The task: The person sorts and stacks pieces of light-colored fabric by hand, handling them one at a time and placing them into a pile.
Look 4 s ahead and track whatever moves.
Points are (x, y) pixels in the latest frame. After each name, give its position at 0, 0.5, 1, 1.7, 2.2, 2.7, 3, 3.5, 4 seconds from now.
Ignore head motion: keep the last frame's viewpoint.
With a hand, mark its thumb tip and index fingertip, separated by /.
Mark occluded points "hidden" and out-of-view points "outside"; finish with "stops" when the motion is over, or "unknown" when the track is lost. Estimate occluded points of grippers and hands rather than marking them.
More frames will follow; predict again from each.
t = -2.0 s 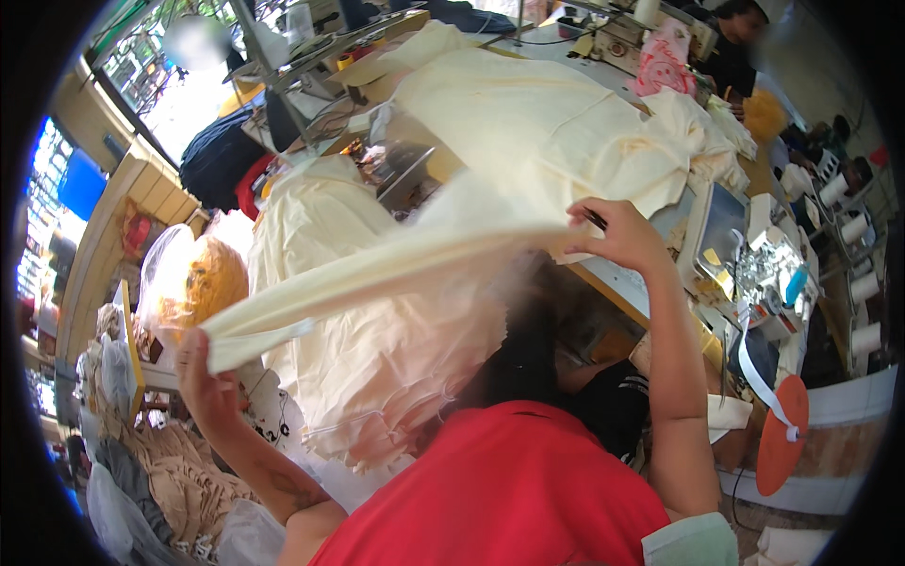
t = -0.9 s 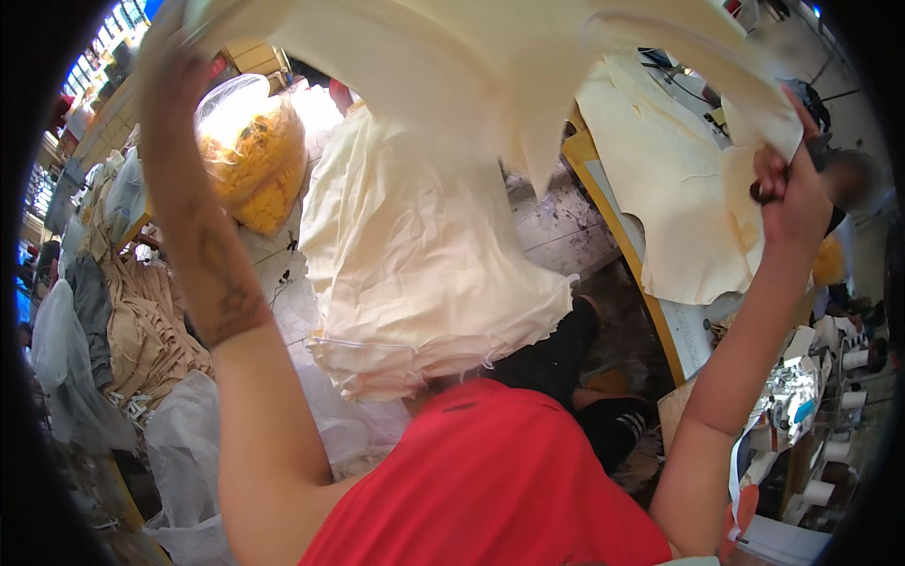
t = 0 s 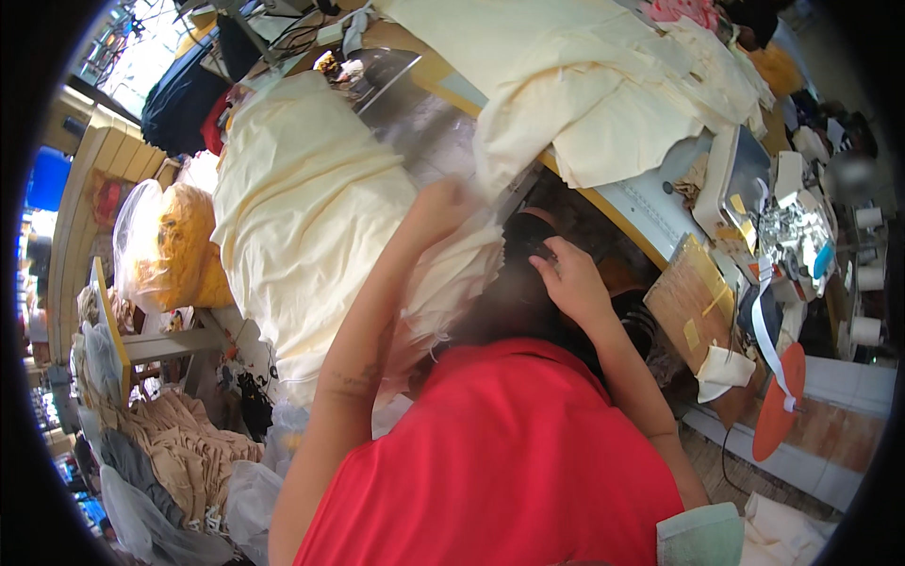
cream fabric piece: (552, 106) (552, 106) (548, 105) (411, 25) (261, 190) (312, 205) stops
black thread snips: (546, 256) (509, 225) (607, 100) hidden hidden (563, 251) (546, 245) (510, 214) (640, 144)
left hand: (474, 202)/(461, 200) (486, 231)/(497, 202) (469, 198)/(451, 208) (129, 93)/(132, 72) (159, 380)/(171, 374) (461, 205)/(447, 203) (491, 212)/(494, 205) (491, 218)/(503, 198) (493, 188)/(490, 186)
right hand: (535, 260)/(547, 247) (509, 231)/(522, 230) (606, 101)/(616, 90) outside (470, 191)/(439, 164) (545, 250)/(562, 241) (532, 246)/(542, 238) (517, 219)/(523, 216) (635, 142)/(642, 140)

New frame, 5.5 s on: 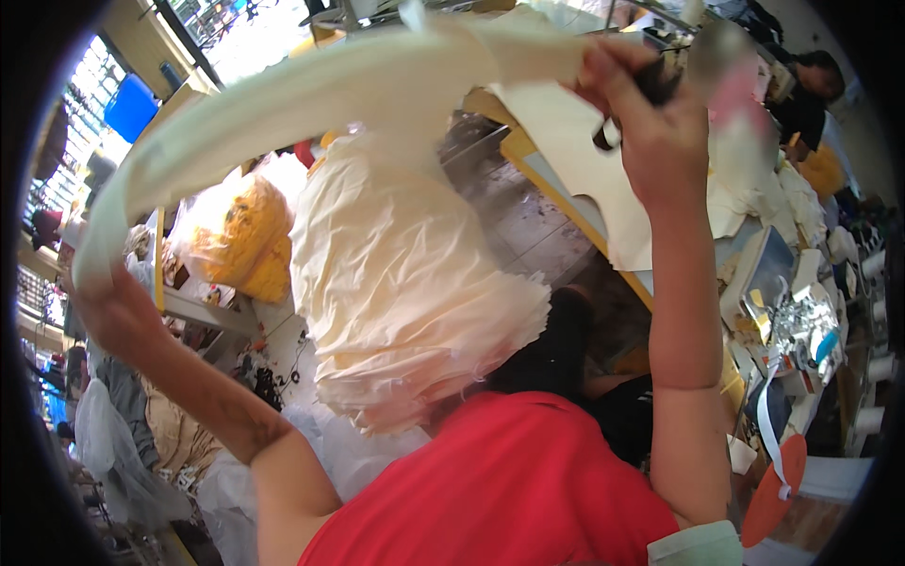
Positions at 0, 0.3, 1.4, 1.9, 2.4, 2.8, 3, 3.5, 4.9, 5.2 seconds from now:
cream fabric piece: (339, 85) (364, 233) (405, 234) (405, 234) (405, 234) (405, 234) (405, 234) hidden hidden hidden
cream fabric piece: hidden (652, 204) (652, 204) (667, 195) (480, 148) (431, 93) (373, 144) (405, 232) stops
black thread snips: (639, 96) (538, 275) (558, 285) (696, 209) (747, 140) (683, 31) (636, 146) (597, 305) (594, 287) (642, 277)
left hand: (96, 251)/(92, 235) (260, 347)/(268, 363) (527, 279)/(514, 266) (554, 228)/(551, 224) (178, 164)/(194, 145) (172, 112)/(164, 98) (146, 261)/(135, 247) (477, 270)/(475, 263) (564, 248)/(553, 260) (589, 216)/(588, 232)
right hand: (595, 60)/(579, 55) (525, 269)/(516, 255) (559, 292)/(565, 296) (688, 211)/(701, 206) (703, 131)/(710, 124) (642, 18)/(648, 17) (595, 146)/(592, 129) (586, 303)/(598, 292) (594, 285)/(603, 291) (639, 270)/(650, 273)

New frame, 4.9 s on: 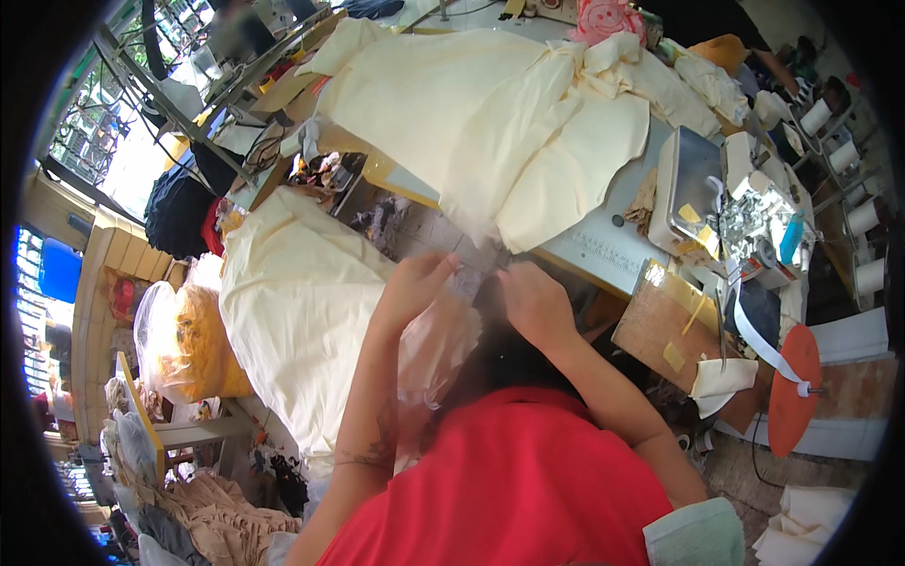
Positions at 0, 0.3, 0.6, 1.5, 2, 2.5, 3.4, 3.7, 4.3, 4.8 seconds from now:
cream fabric piece: (516, 149) (516, 137) (439, 182) (328, 306) (138, 258) (269, 345) (319, 373) stops
cream fabric piece: hidden hidden hidden hidden hidden (515, 182) (515, 182) (515, 182) (506, 181) (344, 241)
black thread snips: (499, 280) (539, 253) (589, 202) (689, 159) (520, 72) (481, 242) (471, 290) (493, 257) (541, 187) (509, 161)
left hand: (453, 254)/(452, 268) (465, 210)/(476, 222) (296, 313)/(297, 300) (125, 335)/(122, 338) (65, 437)/(59, 418) (311, 434)/(297, 426) (432, 289)/(437, 244) (443, 309)/(449, 255) (397, 272)/(397, 248) (146, 283)/(149, 265)
right hand: (498, 277)/(511, 280) (532, 248)/(546, 245) (578, 196)/(575, 180) (661, 126)/(640, 121) (459, 14)/(444, 17) (464, 251)/(464, 249) (465, 298)/(474, 287) (446, 293)/(454, 285) (529, 182)/(548, 178) (467, 198)/(478, 133)

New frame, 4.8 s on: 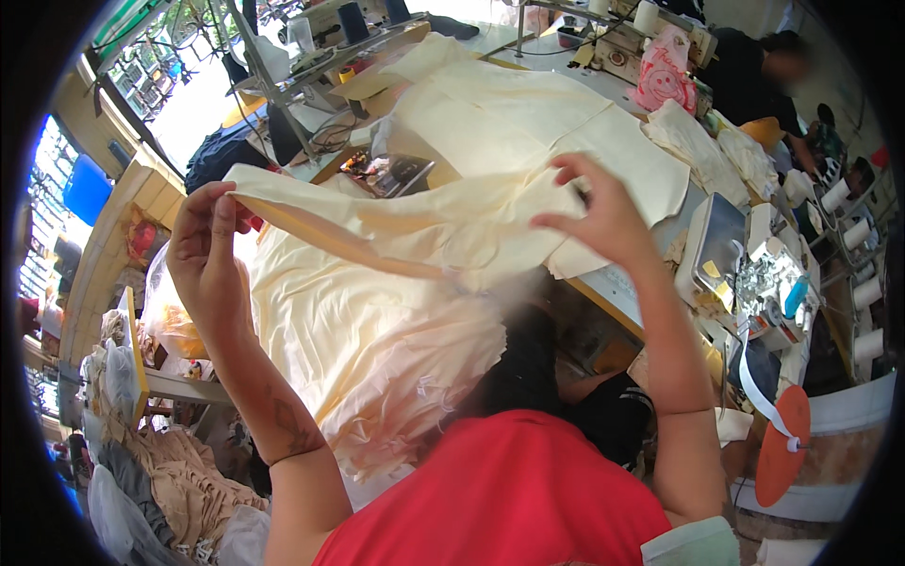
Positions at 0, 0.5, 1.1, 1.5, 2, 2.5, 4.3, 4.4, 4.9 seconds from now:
cream fabric piece: (424, 226) (320, 213) (402, 149) (411, 130) (321, 275) (356, 298) hidden hidden hidden
black thread snips: (583, 195) (462, 215) (588, 98) outside (485, 262) (577, 329) (708, 354) stops
left hand: (228, 198)/(234, 184) (172, 87)/(194, 64) (155, 10)/outside (174, 53)/(189, 48) (201, 411)/(211, 423) (451, 350)/(431, 312) (438, 333)/(410, 313) (468, 350)/(430, 312) (417, 322)/(403, 312)
right hand: (542, 217)/(561, 166) (424, 236)/(426, 221) (548, 107)/(571, 99) outside (470, 270)/(455, 260) (567, 342)/(576, 319) (490, 341)/(482, 325) (482, 322)/(479, 315) (486, 359)/(490, 344)

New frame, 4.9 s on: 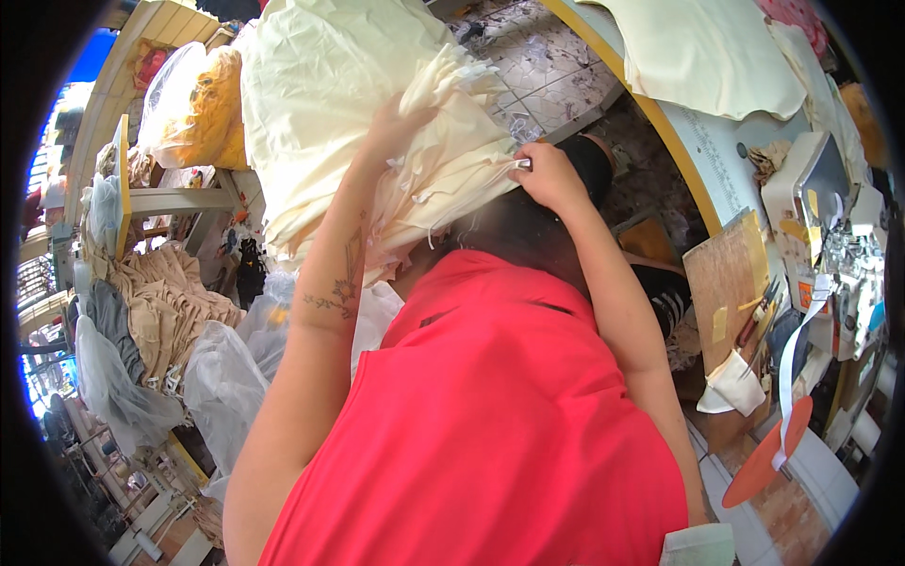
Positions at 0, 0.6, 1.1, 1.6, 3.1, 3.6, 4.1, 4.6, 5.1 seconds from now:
stack of cream fabric pieces: (361, 127) (355, 127) (351, 121) (358, 111) (363, 111) (354, 116) (279, 91) (112, 292) (360, 131)
left hand: (431, 110)/(418, 99) (419, 104)/(413, 95) (412, 104)/(405, 96) (372, 103)/(391, 101) (397, 111)/(403, 111) (411, 115)/(411, 116) (186, 131)/(205, 108) (63, 359)/(61, 333) outside
right hand: (507, 173)/(517, 157) (499, 164)/(494, 148) (525, 198)/(520, 195) (498, 172)/(500, 161) (460, 110)/(462, 103) (501, 152)/(509, 154) (422, 201)/(428, 135) (197, 406)/(123, 313) (460, 120)/(434, 125)

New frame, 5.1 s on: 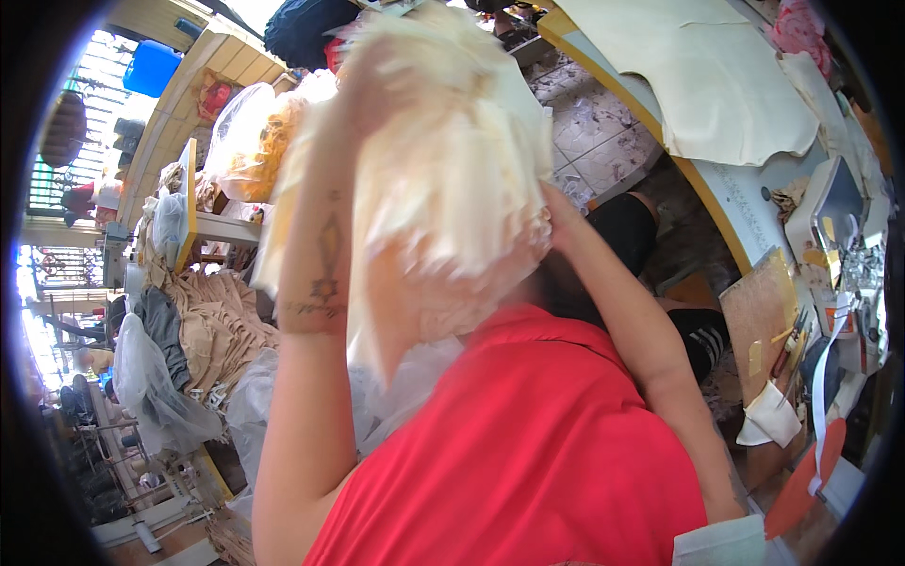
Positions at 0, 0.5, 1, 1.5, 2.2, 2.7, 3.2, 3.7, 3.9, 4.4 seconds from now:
stack of cream fabric pieces: (431, 191) (446, 186) (443, 190) (438, 199) (453, 179) stops
left hand: (383, 57)/(397, 55) (436, 198)/(409, 181) (346, 197)/(340, 204) (447, 200)/(426, 170) (523, 209)/(521, 175) (515, 203)/(513, 171) (507, 143)/(501, 121) (683, 91)/(686, 62) (674, 71)/(683, 50) (747, 126)/(770, 112)
right hand: (522, 185)/(499, 189) (591, 176)/(594, 173) (519, 181)/(523, 164) (572, 197)/(574, 191) (655, 317)/(661, 318) (668, 297)/(675, 298) (660, 307)/(663, 306) (681, 320)/(690, 309) (679, 310)/(683, 305) (667, 448)/(665, 444)

